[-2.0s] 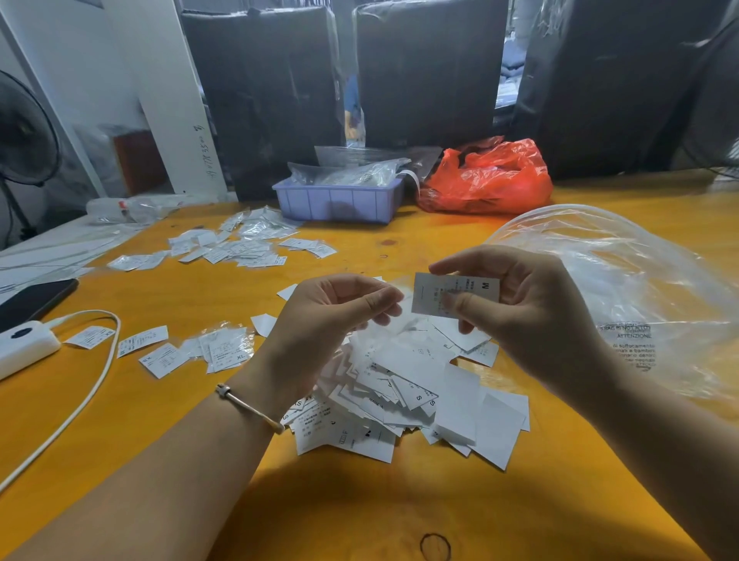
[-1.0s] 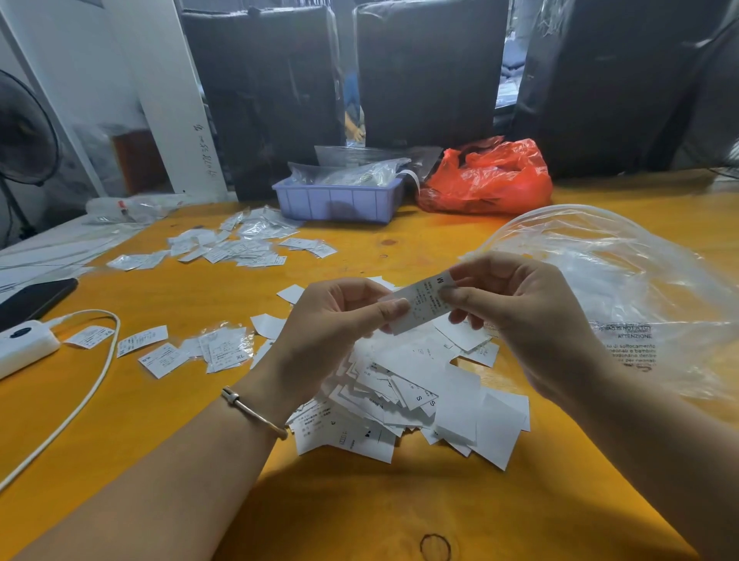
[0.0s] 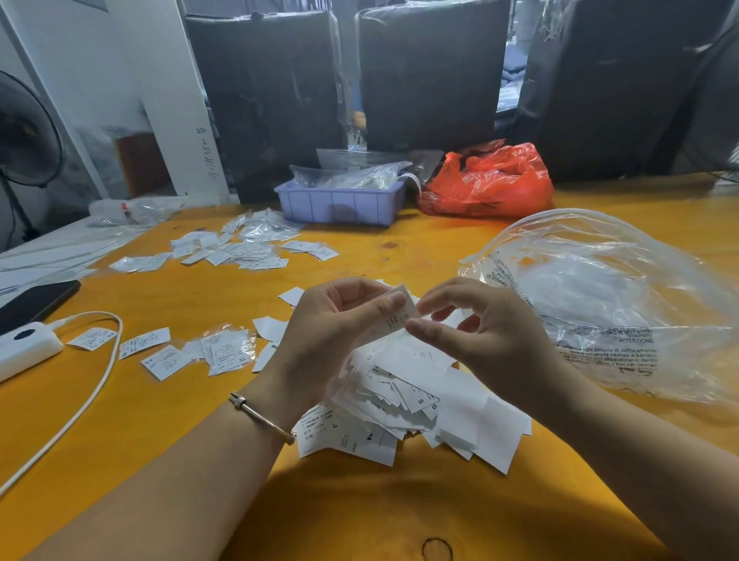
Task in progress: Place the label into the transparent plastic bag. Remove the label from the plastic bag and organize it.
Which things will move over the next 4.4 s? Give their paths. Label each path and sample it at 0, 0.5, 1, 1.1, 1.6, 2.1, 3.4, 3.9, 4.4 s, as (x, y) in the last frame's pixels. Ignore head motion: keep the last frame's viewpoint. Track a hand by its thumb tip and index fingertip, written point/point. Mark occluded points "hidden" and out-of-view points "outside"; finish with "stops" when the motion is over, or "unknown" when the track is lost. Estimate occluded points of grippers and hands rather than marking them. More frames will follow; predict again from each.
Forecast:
white paper label marked M: (387, 315) (403, 341) (417, 352) (412, 349) (320, 310) hidden hidden hidden hidden
small clear plastic bag: (387, 316) (402, 336) (415, 344) (411, 342) (320, 305) (244, 340) (229, 350) stops
small clear plastic bag: hidden hidden hidden hidden hidden hidden hidden (417, 301) (403, 321)
left hand: (404, 296)/(406, 303) (403, 305)/(407, 288) (409, 317)/(408, 321) (403, 312)/(405, 316) (312, 275)/(316, 274) (243, 313)/(247, 321) (398, 331)/(397, 325) (408, 303)/(402, 267) (394, 314)/(394, 318)
right hand: (409, 322)/(412, 314) (424, 300)/(426, 322) (424, 304)/(423, 322) (427, 304)/(423, 322) (426, 308)/(427, 324) (423, 313)/(425, 331) (555, 268)/(554, 274) (432, 307)/(418, 315) (406, 317)/(404, 331)

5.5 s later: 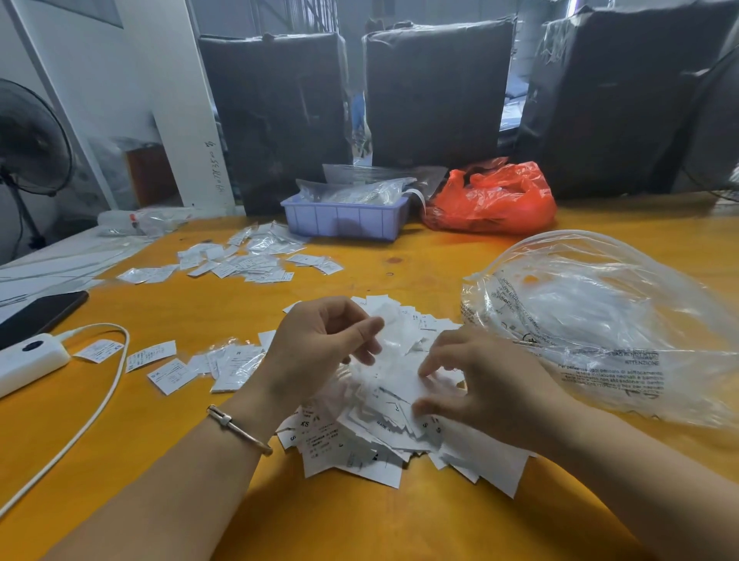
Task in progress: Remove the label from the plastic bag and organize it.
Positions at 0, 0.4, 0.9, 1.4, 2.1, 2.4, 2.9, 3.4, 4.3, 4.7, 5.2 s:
white paper label marked XL: hidden (414, 377) (420, 341) (439, 342) (448, 395) (444, 352) (470, 317) (448, 324) (420, 346) (405, 354) (382, 335)
small clear plastic bag: (390, 335) (392, 331) (384, 325) (393, 331) (388, 329) (391, 330) (401, 336) (398, 339) (400, 354) (399, 359) (382, 341)
left hand: (381, 321)/(373, 334) (372, 318)/(367, 321) (377, 335)/(374, 311) (384, 335)/(386, 318) (373, 325)/(372, 314) (377, 330)/(374, 316) (395, 338)/(397, 317) (400, 339)/(405, 318) (405, 345)/(407, 324) (409, 346)/(410, 327) (395, 324)/(393, 305)
right hand: (405, 399)/(413, 370) (410, 374)/(412, 380) (431, 338)/(426, 342) (437, 345)/(445, 321) (428, 374)/(411, 370) (404, 365)/(410, 359) (464, 324)/(462, 281) (445, 322)/(448, 308) (442, 329)/(439, 317) (428, 336)/(432, 321) (400, 357)/(396, 316)

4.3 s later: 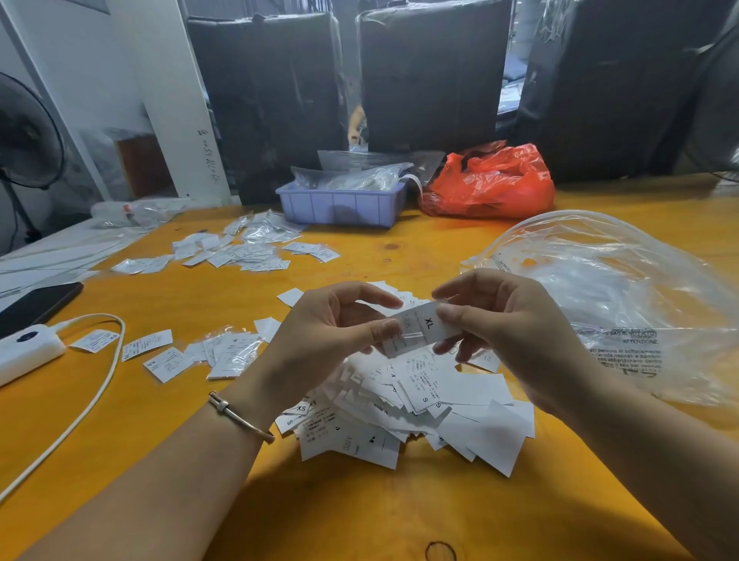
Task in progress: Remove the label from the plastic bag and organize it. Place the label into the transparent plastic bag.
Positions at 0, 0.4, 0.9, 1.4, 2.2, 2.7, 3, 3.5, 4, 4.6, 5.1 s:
white paper label marked XL: (416, 329) (400, 336) (377, 318) (376, 322) (369, 319) (385, 333) (241, 309) hidden hidden hidden hidden
small clear plastic bag: (393, 333) (392, 339) (375, 320) (375, 323) (369, 321) (386, 333) (240, 309) (213, 353) stops
left hand: (400, 327)/(402, 307) (404, 328)/(406, 309) (389, 306)/(387, 288) (393, 308)/(389, 296) (379, 292)/(386, 293) (395, 310)/(397, 309) (236, 289)/(233, 303) (238, 327)/(227, 326) (341, 314)/(343, 316) (336, 314)/(343, 317) (398, 315)/(390, 279)
right hand: (438, 311)/(435, 298) (423, 318)/(427, 303) (395, 339)/(391, 299) (398, 335)/(395, 303) (394, 344)/(386, 303) (417, 330)/(413, 307) (449, 308)/(443, 293) (451, 313)/(444, 304) (569, 301)/(577, 295) (567, 257)/(571, 278) (443, 305)/(434, 306)

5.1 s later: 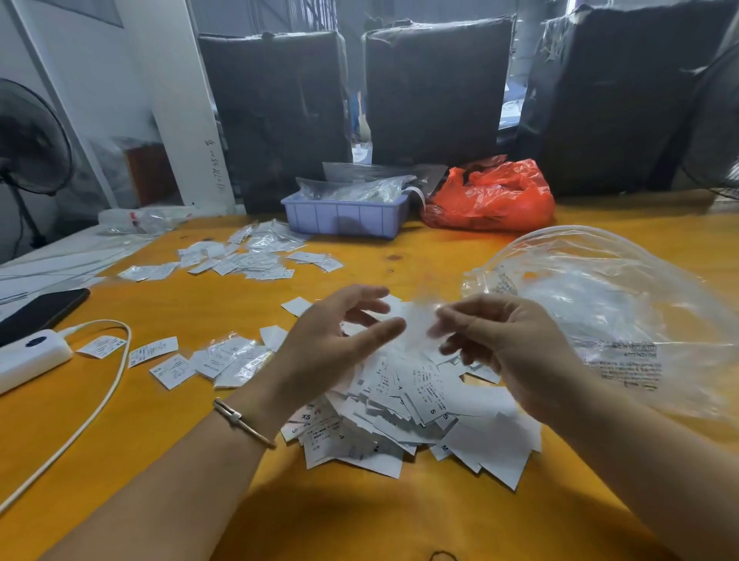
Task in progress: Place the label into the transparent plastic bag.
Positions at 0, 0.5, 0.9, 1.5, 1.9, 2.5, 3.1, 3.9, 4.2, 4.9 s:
white paper label marked S: hidden hidden hidden (434, 401) (435, 406) (450, 337) (455, 362) (459, 357) (462, 346) (476, 305)
small clear plastic bag: (425, 318) (408, 339) (384, 330) (380, 329) (392, 325) (387, 324) (411, 343) (408, 348) (418, 332) (416, 331)
left hand: (403, 325)/(394, 291) (388, 320)/(386, 322) (370, 314)/(370, 316) (382, 314)/(366, 304) (351, 327)/(394, 316) (395, 323)/(384, 329) (422, 357)/(403, 354) (431, 355)/(410, 335) (409, 335)/(400, 323) (409, 336)/(405, 300)
right hand: (447, 317)/(438, 318) (430, 336)/(434, 336) (489, 333)/(474, 287) (420, 420)/(406, 384) (422, 394)/(432, 381) (450, 323)/(431, 306) (421, 340)/(418, 353) (435, 332)/(429, 344) (445, 336)/(440, 333) (466, 301)/(471, 250)

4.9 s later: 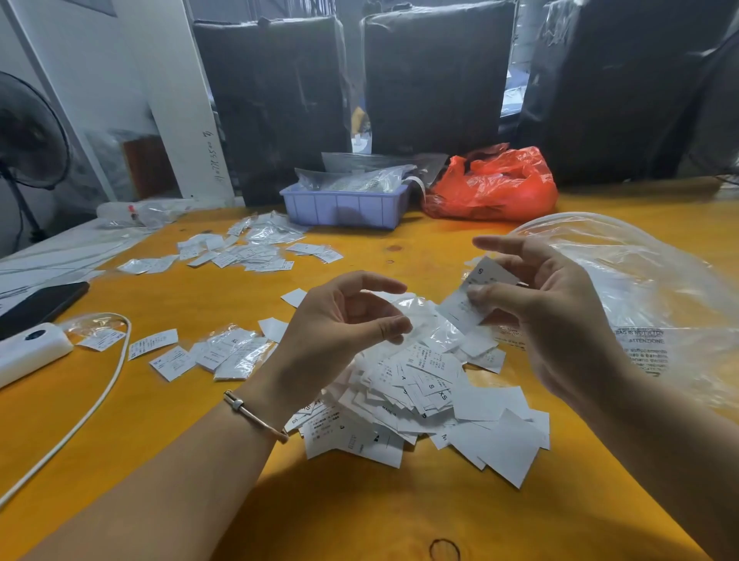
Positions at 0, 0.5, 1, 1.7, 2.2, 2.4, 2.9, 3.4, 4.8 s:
white paper label marked S: (477, 294) (473, 282) (456, 302) (434, 330) (416, 326) (399, 337) (388, 346) (385, 347) hidden
small clear plastic bag: (416, 320) (413, 317) (405, 318) (412, 348) (406, 341) (400, 343) (392, 347) (389, 347) (245, 344)
left hand: (409, 326)/(404, 290) (408, 325)/(403, 288) (404, 319)/(398, 289) (416, 342)/(408, 334) (414, 339)/(407, 311) (408, 336)/(404, 305) (405, 325)/(401, 300) (398, 316)/(407, 318) (246, 313)/(257, 316)
right hand: (467, 290)/(472, 238) (468, 274)/(486, 239) (451, 295)/(461, 261) (428, 325)/(435, 291) (433, 313)/(433, 294) (430, 316)/(418, 305) (427, 323)/(413, 320) (410, 349)/(416, 350) (440, 314)/(438, 334)

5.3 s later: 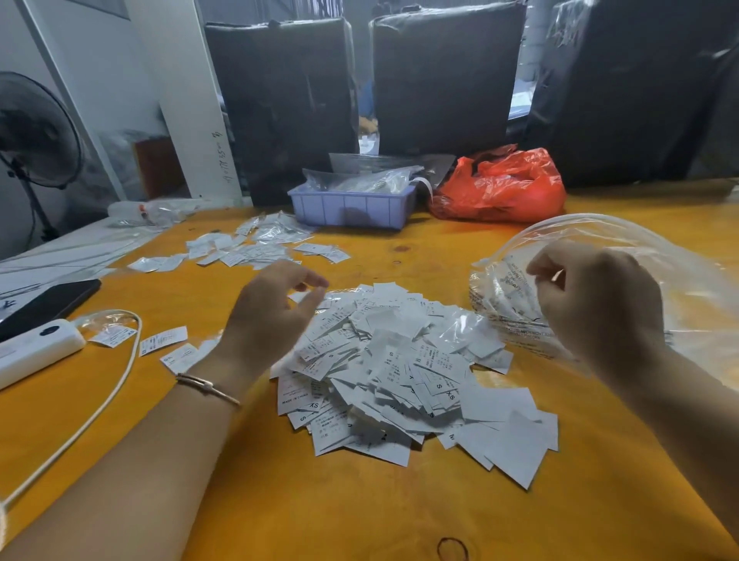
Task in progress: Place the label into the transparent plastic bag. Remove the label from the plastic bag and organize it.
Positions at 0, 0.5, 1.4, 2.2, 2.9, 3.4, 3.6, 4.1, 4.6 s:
white paper label marked L: hidden hidden hidden hidden hidden (463, 308) (469, 310) (466, 321) (466, 337)
small clear plastic bag: (453, 330) (453, 330) (463, 331) (432, 313) (403, 310) (406, 312) (405, 310) (411, 301) (429, 327)
left hand: (320, 287)/(327, 283) (431, 341)/(433, 324) (474, 345)/(453, 321) (430, 300)/(426, 304) (399, 312)/(394, 296) (409, 303)/(407, 310) (412, 322)/(408, 313) (411, 302)/(419, 307) (427, 340)/(424, 341)
right hand: (553, 273)/(532, 267) (546, 305)/(561, 298) (489, 328)/(473, 316) (452, 318)/(442, 297) (460, 316)/(460, 326) (463, 308)/(469, 259) (470, 307)/(469, 260) (470, 309)/(450, 307) (445, 316)/(444, 324)

